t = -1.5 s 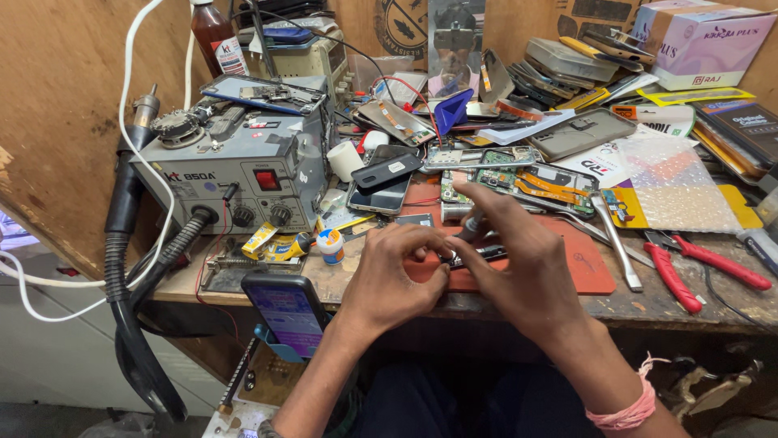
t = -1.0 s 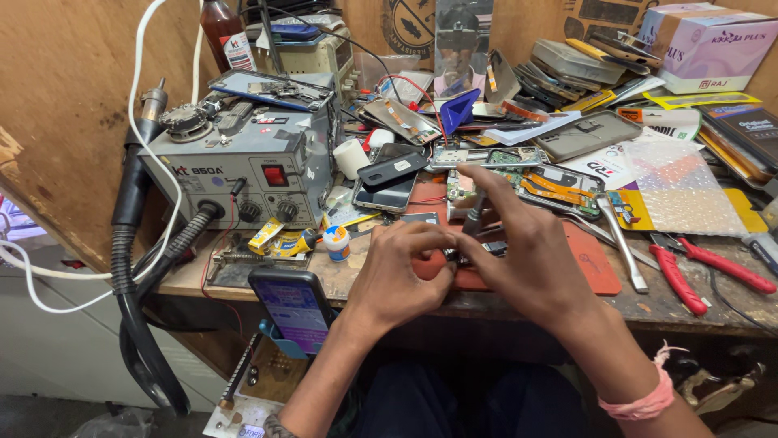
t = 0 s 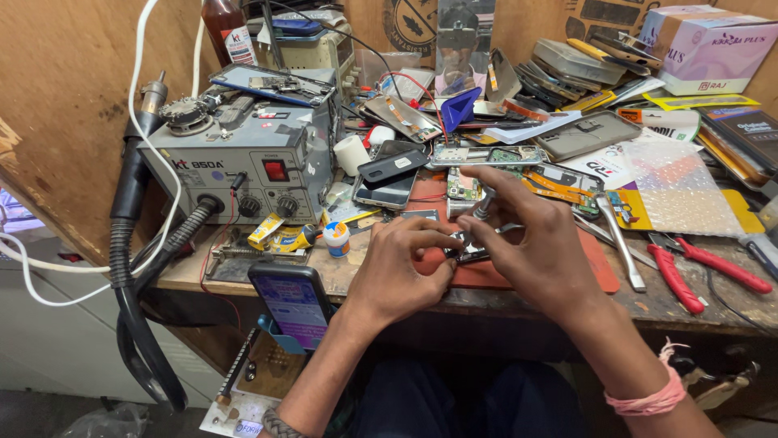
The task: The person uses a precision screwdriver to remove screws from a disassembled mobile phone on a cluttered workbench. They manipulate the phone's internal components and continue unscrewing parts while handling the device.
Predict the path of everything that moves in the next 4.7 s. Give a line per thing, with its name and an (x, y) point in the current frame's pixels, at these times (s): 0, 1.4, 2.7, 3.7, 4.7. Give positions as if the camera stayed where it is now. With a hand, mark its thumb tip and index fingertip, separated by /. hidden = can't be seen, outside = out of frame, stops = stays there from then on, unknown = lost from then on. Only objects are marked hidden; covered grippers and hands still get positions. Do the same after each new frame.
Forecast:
grey precision screwdriver: (479, 212) (503, 225) (514, 221) (509, 217) (501, 221)
left hand: (449, 265)/(456, 243) (461, 267)/(458, 251) (463, 258)/(456, 252) (458, 258)/(454, 253) (449, 259)/(456, 249)
right hand: (465, 223)/(467, 166) (499, 216)/(512, 182) (509, 213)/(529, 176) (500, 222)/(528, 164) (481, 239)/(504, 178)

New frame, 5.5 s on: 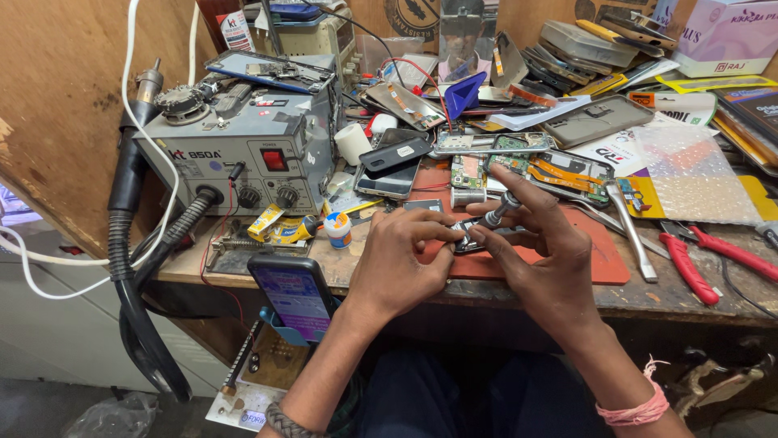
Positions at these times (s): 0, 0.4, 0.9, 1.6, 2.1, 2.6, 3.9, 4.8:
grey precision screwdriver: (495, 217) (487, 209) (472, 202) (478, 200) (489, 198) (492, 208) (485, 210) (480, 201)
small black phone with open back: (483, 235) (484, 237) (486, 235) (489, 231) (494, 231) (498, 234) (496, 230) (492, 233)
right hand: (476, 236)/(497, 167) (468, 234)/(490, 156) (463, 216)/(464, 159) (465, 215)/(461, 155) (477, 211)/(486, 149) (469, 220)/(480, 158) (470, 225)/(472, 170) (458, 210)/(465, 159)

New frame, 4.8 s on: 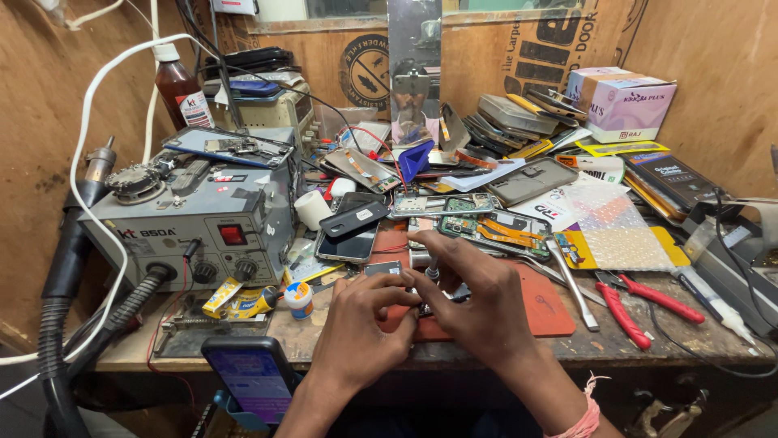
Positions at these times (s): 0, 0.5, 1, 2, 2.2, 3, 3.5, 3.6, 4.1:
grey precision screwdriver: (433, 270) (438, 271) (438, 269) (435, 270) (434, 265) (430, 254) stops
small black phone with open back: (447, 297) (446, 299) (449, 301) (448, 298) (448, 297) (450, 298) (462, 293) stops
bubble wrap sheet: (617, 227) (617, 227) (617, 227) (617, 227) (617, 227) (617, 227) (605, 197) (606, 196) (609, 206)
left hand: (413, 318)/(416, 304) (414, 316)/(418, 303) (415, 318)/(419, 306) (429, 319)/(423, 297) (427, 316)/(422, 292) (423, 298)/(425, 286) stops
right hand: (414, 279)/(416, 233) (421, 288)/(420, 232) (428, 288)/(421, 229) (420, 278)/(416, 225) (431, 279)/(420, 219) (427, 264)/(437, 197) (568, 220)/(596, 202) (573, 224)/(600, 207) (604, 217)/(589, 200)

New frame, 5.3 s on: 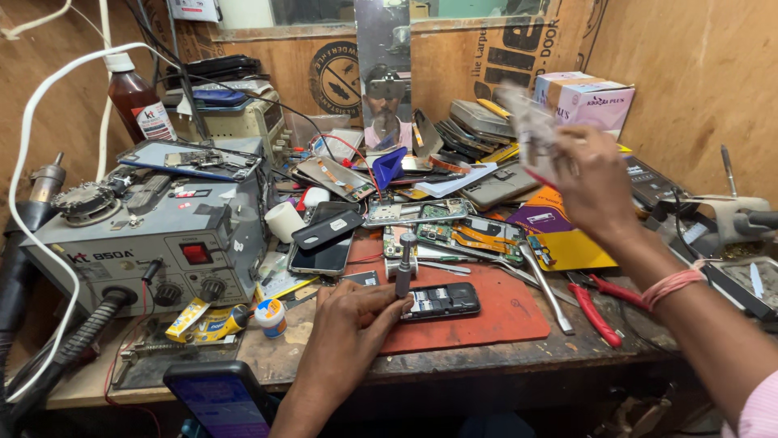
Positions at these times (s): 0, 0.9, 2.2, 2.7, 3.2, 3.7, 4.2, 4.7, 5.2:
small black phone with open back: (439, 301) (446, 302) (428, 303) (424, 303) (423, 306) (428, 311) (425, 309) (425, 307) (419, 309)
bubble wrap sheet: (535, 128) (577, 238) stops
white printed flat packet: (537, 144) (175, 327) hidden hidden hidden hidden hidden hidden hidden
left hand: (405, 306)/(405, 293) (390, 315)/(389, 293) (397, 331)/(385, 291) (393, 325)/(394, 305) (395, 324)/(392, 303) (391, 328)/(395, 303) (389, 316)/(397, 302) (385, 318)/(391, 312) (387, 320)/(392, 312)
right hand: (552, 155)/(549, 148) (293, 317)/(266, 261) (393, 296)/(385, 236) (386, 299)/(379, 235) (387, 294)/(379, 244) (398, 285)/(385, 246) (402, 295)/(389, 245) (389, 292)/(382, 240) (384, 299)/(373, 250)

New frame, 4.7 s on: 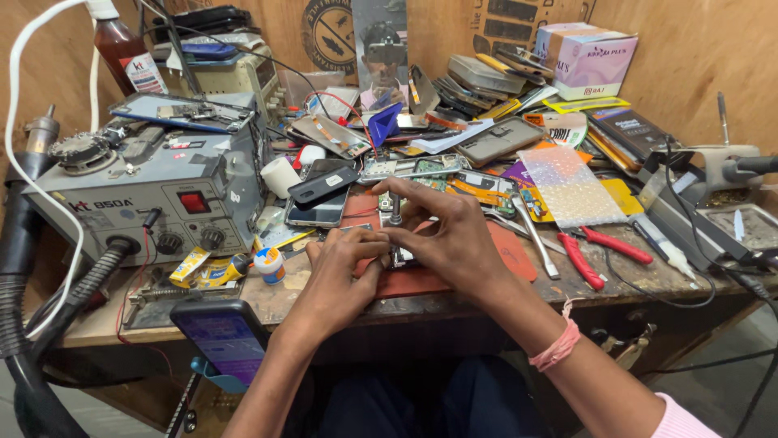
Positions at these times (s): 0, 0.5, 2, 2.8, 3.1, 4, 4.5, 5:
grey precision screwdriver: (396, 215) (389, 219) (425, 201) (400, 215) (396, 217) (406, 207) (410, 208) (468, 193)
left hand: (381, 264)/(387, 259) (383, 265)/(388, 258) (390, 278)/(388, 209) (332, 249)/(351, 218) (332, 252)/(353, 221) (377, 262)/(378, 238) (377, 252)/(373, 241) (400, 268)/(406, 240)
right hand: (385, 237)/(378, 185) (379, 242)/(368, 193) (424, 207)/(431, 152) (394, 224)/(397, 169) (391, 226)/(393, 171) (407, 209)/(420, 158) (412, 204)/(425, 155) (474, 181)/(486, 164)

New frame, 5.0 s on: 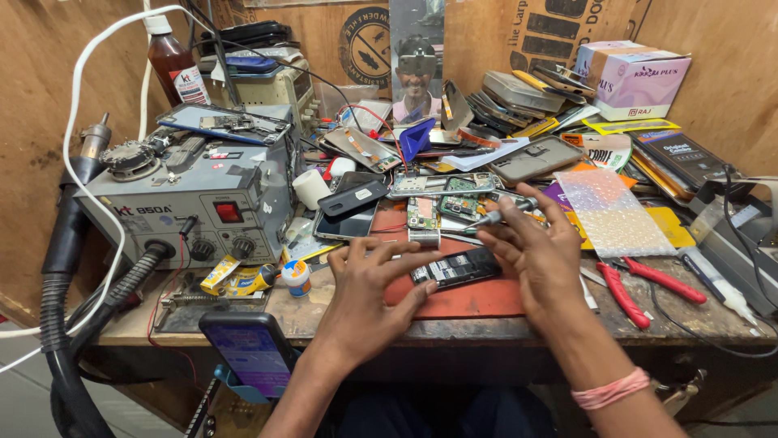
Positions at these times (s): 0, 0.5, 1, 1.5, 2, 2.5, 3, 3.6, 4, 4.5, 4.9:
grey precision screwdriver: (498, 215) (535, 232) (506, 242) (497, 245) (495, 245) (494, 247) (496, 244) (484, 236) (503, 238) (500, 231) (517, 222)
left hand: (426, 289)/(433, 260) (434, 296)/(432, 262) (432, 294)/(434, 275) (432, 293)/(438, 278) (431, 294)/(437, 280) (432, 295)/(438, 280) (432, 294)/(438, 280) (432, 296)/(438, 281) (440, 288)/(436, 273) (460, 266)/(453, 263) (467, 246)/(465, 233)
right hand: (505, 204)/(518, 187) (539, 227)/(548, 198) (510, 239)/(522, 198) (497, 242)/(511, 201) (495, 242)/(510, 200) (491, 243)/(509, 200) (490, 245)/(514, 195) (470, 253)/(485, 190) (496, 233)/(517, 188) (499, 226)/(517, 187) (523, 218)/(537, 191)

